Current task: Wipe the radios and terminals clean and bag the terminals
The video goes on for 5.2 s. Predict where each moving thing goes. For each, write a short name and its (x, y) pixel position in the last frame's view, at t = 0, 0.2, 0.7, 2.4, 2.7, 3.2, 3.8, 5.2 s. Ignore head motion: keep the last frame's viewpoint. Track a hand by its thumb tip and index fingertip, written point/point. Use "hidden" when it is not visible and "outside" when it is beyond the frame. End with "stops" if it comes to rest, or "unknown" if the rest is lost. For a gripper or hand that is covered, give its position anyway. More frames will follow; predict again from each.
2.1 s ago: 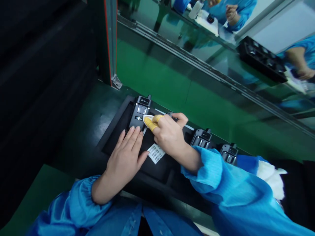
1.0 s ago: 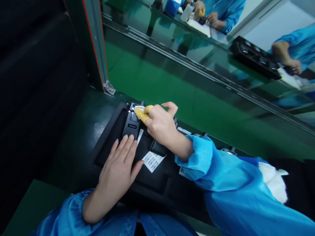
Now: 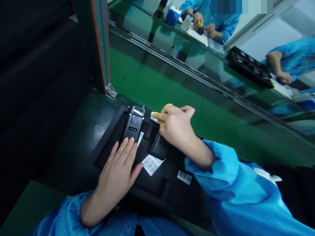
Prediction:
black handheld radio terminal: (134, 125) (134, 125) (134, 125) hidden hidden (144, 140) (133, 125) (137, 129)
small white wipe: (154, 117) (143, 117) (171, 130) hidden (183, 197) (181, 195) (178, 189) (239, 221)
right hand: (161, 119)/(153, 124) (155, 122)/(146, 123) (185, 138)/(170, 136) unknown

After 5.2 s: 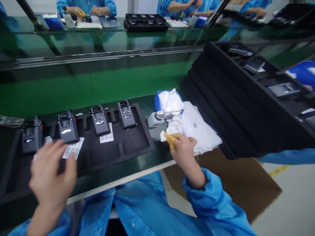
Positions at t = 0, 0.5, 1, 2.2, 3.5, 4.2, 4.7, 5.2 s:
small white wipe: (163, 136) (177, 119) (159, 114) (129, 102) (131, 104) (131, 118) (138, 116) (160, 115)
right hand: (172, 141)/(167, 142) (186, 127)/(180, 129) (171, 119)/(164, 121) (136, 103)/(136, 111) (138, 105)/(137, 113) (134, 119)/(136, 125) (147, 117)/(146, 123) (169, 122)/(166, 126)

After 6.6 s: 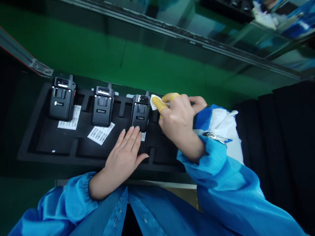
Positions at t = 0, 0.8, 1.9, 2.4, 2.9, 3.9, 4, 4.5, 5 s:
small white wipe: (154, 101) (139, 100) (158, 102) (150, 107) (140, 112) (117, 88) (105, 92) (117, 90) (109, 92)
left hand: (147, 151)/(142, 133) (146, 150)/(142, 133) (146, 150)/(142, 133) (114, 157)/(107, 143) (115, 159)/(111, 133) (107, 145)/(105, 126) (106, 144)/(104, 126) stops
right hand: (163, 107)/(157, 113) (149, 102)/(145, 107) (170, 111)/(162, 111) unknown

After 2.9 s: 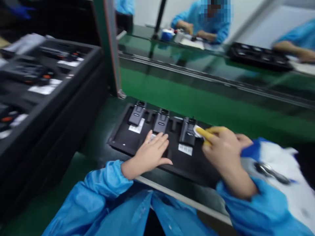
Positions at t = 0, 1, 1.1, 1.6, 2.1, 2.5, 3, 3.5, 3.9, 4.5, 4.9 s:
small white wipe: (197, 130) (176, 111) (166, 112) (176, 112) (168, 113) (171, 112) (178, 118) (166, 125) (162, 125) (153, 106) (140, 104)
left hand: (173, 163)/(168, 142) (166, 150)/(163, 136) (165, 149)/(163, 135) (164, 149)/(164, 135) (164, 148)/(164, 135) (163, 148)/(164, 135) (163, 148)/(164, 136) (162, 147)/(164, 137) (162, 148)/(163, 138) (141, 132)/(140, 123) (139, 133)/(140, 123)
right hand: (203, 131)/(199, 130) (179, 113)/(174, 117) (173, 113)/(169, 117) (179, 112)/(175, 116) (175, 116)/(169, 120) (176, 113)/(172, 118) (185, 121)/(179, 124) (172, 128)/(168, 130) (169, 127)/(166, 130) (158, 107)/(155, 111) (144, 105)/(144, 109)

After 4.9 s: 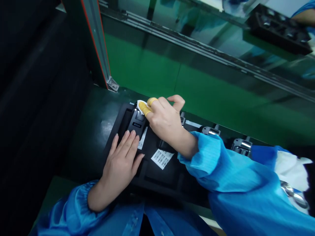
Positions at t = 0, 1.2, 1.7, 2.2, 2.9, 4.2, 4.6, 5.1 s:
small white wipe: (140, 106) (133, 124) (158, 132) (251, 171) (238, 200) hidden (242, 205) (242, 205)
left hand: (140, 153)/(140, 137) (138, 153)/(138, 139) (136, 152)/(139, 139) (136, 152)/(142, 139) (148, 154)/(137, 126) (141, 146)/(125, 125) (184, 176)/(182, 161) (191, 182)/(218, 171)
right hand: (147, 108)/(146, 113) (144, 126)/(144, 131) (172, 137)/(165, 138) (256, 184)/(252, 184) (254, 217)/(245, 211) (231, 179)/(259, 165) outside (268, 220)/(255, 206)

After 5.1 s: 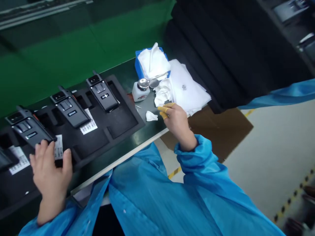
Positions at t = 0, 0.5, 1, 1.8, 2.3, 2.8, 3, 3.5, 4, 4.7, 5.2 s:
second small white wipe: hidden (160, 98) (97, 107) (44, 123) (58, 136) (56, 135) (49, 142) (47, 139) (54, 146) (58, 127) (51, 128)
left hand: (71, 152)/(54, 135) (71, 150)/(54, 135) (63, 153)/(55, 143) (63, 155)/(57, 145) (64, 154)/(58, 144) (61, 157)/(58, 148) (52, 163)/(58, 162) (54, 162)/(60, 161) (51, 163)/(58, 163) (52, 163)/(53, 156) (58, 158)/(58, 148)
right hand: (162, 112)/(157, 110) (164, 106)/(160, 105) (111, 110)/(84, 101) (49, 127)/(59, 128) (61, 132)/(65, 134) (60, 137)/(69, 138) (54, 143)/(64, 146) (56, 138)/(63, 140) (54, 143)/(65, 144) (60, 127)/(65, 130) (55, 123)/(64, 127)

